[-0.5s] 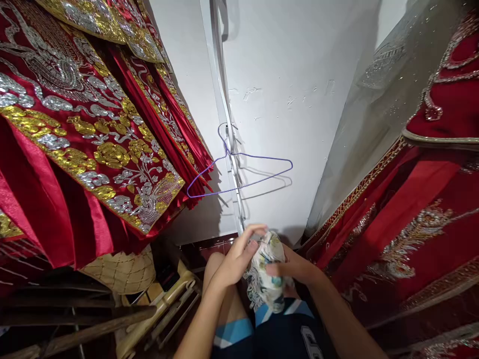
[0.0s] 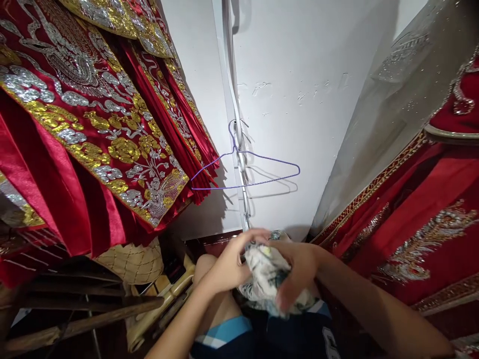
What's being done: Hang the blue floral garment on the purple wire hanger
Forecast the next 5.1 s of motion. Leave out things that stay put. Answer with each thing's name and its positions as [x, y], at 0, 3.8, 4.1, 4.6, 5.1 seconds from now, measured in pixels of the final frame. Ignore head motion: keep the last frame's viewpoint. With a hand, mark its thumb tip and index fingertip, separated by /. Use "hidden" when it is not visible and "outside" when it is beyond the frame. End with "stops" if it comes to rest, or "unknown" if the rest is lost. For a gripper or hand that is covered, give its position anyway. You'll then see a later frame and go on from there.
blue floral garment: [268, 276] [243, 215] [237, 218] [240, 210] [246, 214]
left hand: [264, 264]/[269, 236] [250, 247]/[243, 238] [234, 241]/[224, 236] [251, 251]/[256, 250] [228, 215]/[225, 205]
right hand: [296, 322]/[277, 284] [273, 232]/[272, 242] [251, 240]/[254, 258] [257, 217]/[257, 229] [240, 181]/[239, 194]

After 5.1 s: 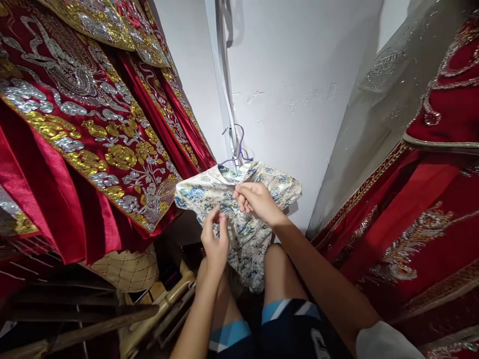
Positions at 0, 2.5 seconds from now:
blue floral garment: [241, 217] [265, 245]
purple wire hanger: [237, 164] [232, 172]
left hand: [224, 219]/[221, 209] [243, 292]/[238, 272]
right hand: [235, 185]/[234, 198] [270, 196]/[269, 200]

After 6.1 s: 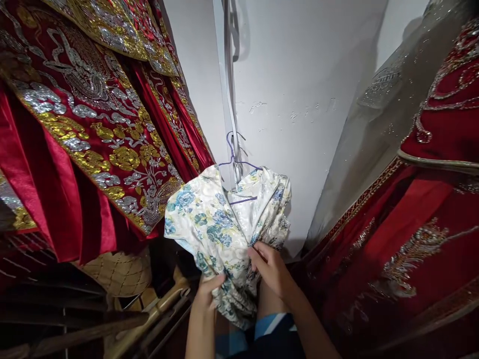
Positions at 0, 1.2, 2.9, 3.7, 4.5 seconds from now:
blue floral garment: [228, 234] [231, 222] [265, 278] [231, 235] [246, 225]
purple wire hanger: [235, 177] [233, 168] [238, 176] stops
left hand: [235, 266]/[242, 256] [236, 242]/[236, 237] [252, 263]/[250, 273] [195, 193]/[196, 186] [202, 187]/[204, 191]
right hand: [247, 248]/[256, 264] [237, 178]/[234, 187] [264, 246]/[267, 249] [265, 196]/[266, 201] [288, 185]/[283, 170]

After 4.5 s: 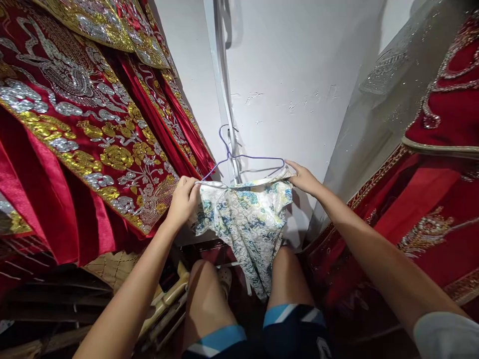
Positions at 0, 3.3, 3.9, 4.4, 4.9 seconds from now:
blue floral garment: [245, 221] [237, 224] [235, 225] [239, 215] [239, 216]
left hand: [199, 184]/[202, 189] [231, 249]/[228, 239] [231, 257]/[226, 247] [249, 256]/[250, 257] [246, 258]/[248, 263]
right hand: [287, 179]/[282, 164] [297, 213]/[295, 212] [259, 248]/[262, 269] [244, 249]/[244, 263] [243, 254]/[245, 272]

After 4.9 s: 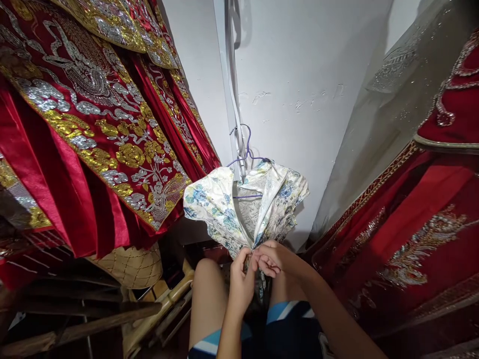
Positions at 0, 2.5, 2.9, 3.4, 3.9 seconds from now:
blue floral garment: [247, 214] [255, 259] [258, 245] [272, 241] [268, 231]
left hand: [255, 256]/[257, 260] [246, 254]/[246, 229] [244, 295]/[248, 289] [268, 245]/[262, 231] [273, 251]/[269, 242]
right hand: [252, 251]/[254, 269] [256, 229]/[258, 232] [260, 195]/[253, 181] [265, 197]/[268, 201] [274, 198]/[274, 202]

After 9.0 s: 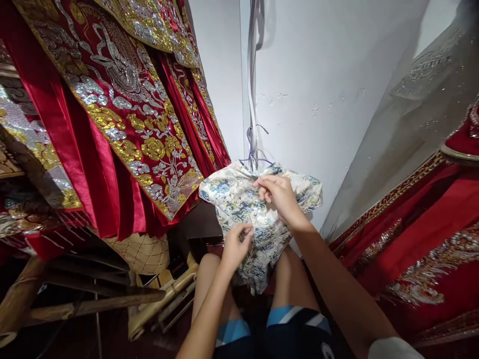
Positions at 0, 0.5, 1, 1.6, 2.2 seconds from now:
blue floral garment: [256, 214] [255, 211] [269, 217] [267, 265] [245, 225]
purple wire hanger: [253, 165] [256, 163] [249, 174] [258, 170] [258, 170]
left hand: [252, 231]/[254, 228] [229, 169]/[232, 171] [227, 224]/[226, 224] [275, 231]/[277, 227] [210, 205]/[207, 209]
right hand: [259, 180]/[255, 185] [261, 196]/[262, 205] [274, 233]/[274, 244] [262, 238]/[261, 236] [269, 182]/[265, 185]

